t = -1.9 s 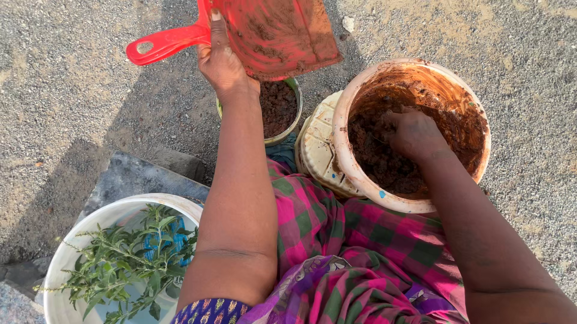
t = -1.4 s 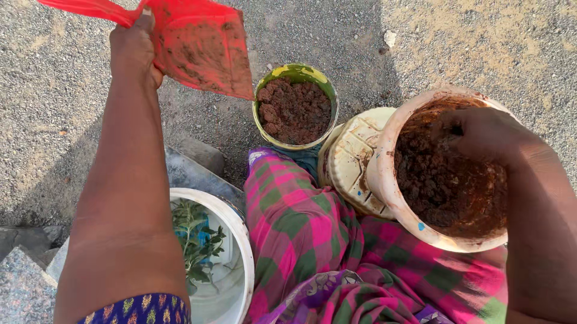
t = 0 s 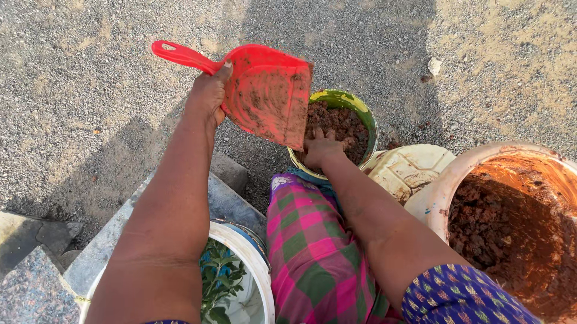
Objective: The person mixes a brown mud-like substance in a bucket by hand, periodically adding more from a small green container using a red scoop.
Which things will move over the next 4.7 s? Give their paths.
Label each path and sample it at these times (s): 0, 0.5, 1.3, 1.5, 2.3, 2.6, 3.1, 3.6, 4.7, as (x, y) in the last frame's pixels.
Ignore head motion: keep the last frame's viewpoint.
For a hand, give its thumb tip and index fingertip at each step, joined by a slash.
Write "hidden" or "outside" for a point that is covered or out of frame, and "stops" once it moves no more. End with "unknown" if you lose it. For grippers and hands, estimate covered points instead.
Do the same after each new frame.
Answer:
red plastic dustpan scoop: (259, 92) (262, 107) (274, 123) (274, 124) stops
left hand: (229, 60)/(234, 65) (245, 82)/(244, 82) (254, 109)/(259, 121) (254, 110)/(260, 125) (254, 111)/(257, 125) (255, 113)/(257, 126) (256, 111)/(258, 123) (255, 112)/(257, 125) (256, 113)/(254, 126)
right hand: (309, 160)/(305, 143) (316, 152)/(312, 147) (283, 142)/(280, 124) (284, 143)/(275, 137) (331, 148)/(352, 109) (336, 151)/(349, 120) (332, 152)/(348, 117) (334, 155)/(350, 124) (336, 160)/(342, 129)

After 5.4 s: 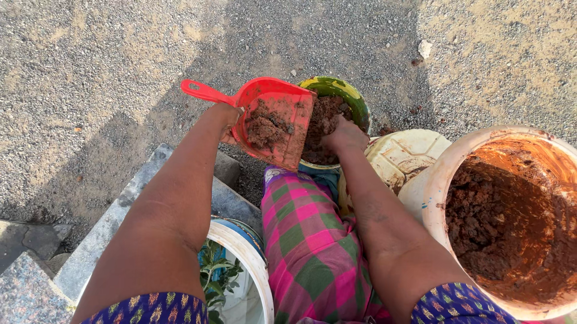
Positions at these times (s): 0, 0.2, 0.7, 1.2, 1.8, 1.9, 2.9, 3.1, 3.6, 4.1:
red plastic dustpan scoop: (266, 119) (265, 120) (262, 121) (270, 119) (267, 119) (266, 122) (271, 121) (273, 122) (264, 109) (223, 96)
left hand: (242, 109)/(242, 121) (242, 108)/(244, 122) (242, 111)/(245, 126) (244, 110)/(242, 123) (241, 109)/(241, 122) (242, 109)/(241, 121) (246, 113)/(246, 124) (248, 113)/(248, 121) (236, 107)/(238, 110) (192, 105)/(193, 110)
right hand: (323, 142)/(335, 121) (317, 119)/(334, 96) (287, 104)/(287, 104) (316, 133)/(327, 103) (318, 149)/(324, 129) (318, 150)/(323, 131) (323, 153)/(320, 153) (320, 146)/(322, 140) (334, 124)/(337, 118) (392, 127)/(374, 117)

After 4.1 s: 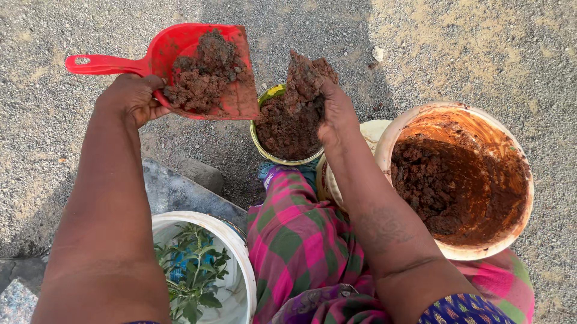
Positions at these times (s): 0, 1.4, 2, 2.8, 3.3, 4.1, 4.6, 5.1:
red plastic dustpan scoop: (191, 71) (390, 116) (385, 119) (381, 120) stops
left hand: (166, 78)/(168, 84) (363, 102)/(369, 104) (357, 89)/(358, 95) (353, 91)/(348, 96) (354, 91)/(351, 95) (353, 92)/(351, 98) (351, 90)/(353, 94) (351, 93)/(346, 94)
right hand: (316, 75)/(304, 71) (461, 96)/(443, 88) (445, 107)/(462, 70) (489, 118)/(486, 129) (443, 157)/(449, 126) (409, 130)/(411, 93) (432, 125)/(442, 99) (465, 145)/(468, 127)

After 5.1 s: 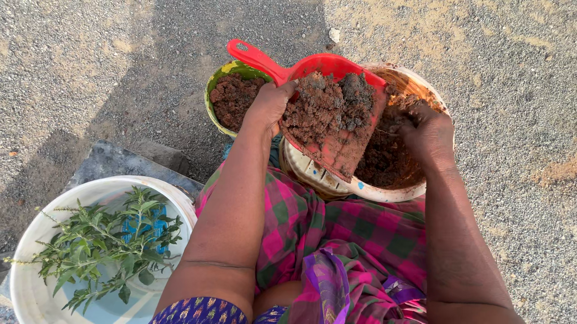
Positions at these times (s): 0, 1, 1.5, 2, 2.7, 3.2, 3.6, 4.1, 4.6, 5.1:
red plastic dustpan scoop: (325, 108) (324, 111) (327, 107) (315, 97) stops
left hand: (295, 83)/(292, 86) (297, 82)/(297, 87) (296, 83)/(292, 86) (280, 76)/(282, 81) (284, 77)/(285, 78) stops
right hand: (401, 128)/(403, 111) (352, 117)/(358, 83) (406, 118)/(420, 90) (414, 110)/(411, 101) (395, 124)/(397, 107) (395, 121)/(398, 101) (400, 125)/(401, 108) (400, 125)/(400, 106) (393, 111)/(398, 95) (382, 114)/(383, 107)

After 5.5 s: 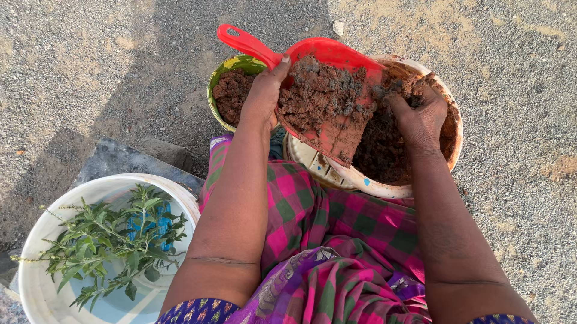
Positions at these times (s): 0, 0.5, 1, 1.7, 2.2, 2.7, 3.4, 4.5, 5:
left hand: (287, 60)/(289, 64) (297, 50)/(297, 50) (296, 53)/(299, 52) (294, 55)/(299, 54) (294, 54)/(296, 56) (298, 55)/(304, 55) (298, 56)/(303, 55) (296, 56)/(301, 56) (287, 51)/(287, 51)
right hand: (393, 96)/(404, 86) (352, 109)/(361, 78) (383, 115)/(393, 101) (352, 118)/(357, 94) (384, 133)/(396, 112) (336, 101)/(342, 80) (357, 103)/(357, 82) (378, 125)/(398, 98) (381, 120)/(406, 98)

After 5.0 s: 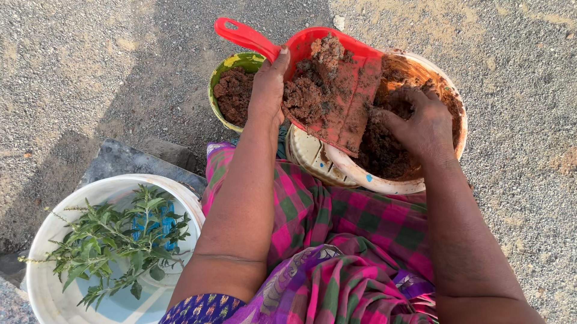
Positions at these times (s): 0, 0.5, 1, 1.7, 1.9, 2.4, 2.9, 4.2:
left hand: (285, 48)/(285, 49) (286, 52)/(292, 50) (291, 53)/(297, 52) (291, 53)/(296, 51) (292, 55)/(297, 53) (292, 54)/(296, 54) (288, 52)/(292, 52) (289, 52)/(295, 55)
right hand: (381, 116)/(405, 92) (314, 121)/(307, 84) (344, 120)/(350, 94) (320, 121)/(300, 83) (328, 124)/(308, 82) (346, 132)/(345, 113) (377, 116)/(381, 93) (411, 145)/(386, 116)

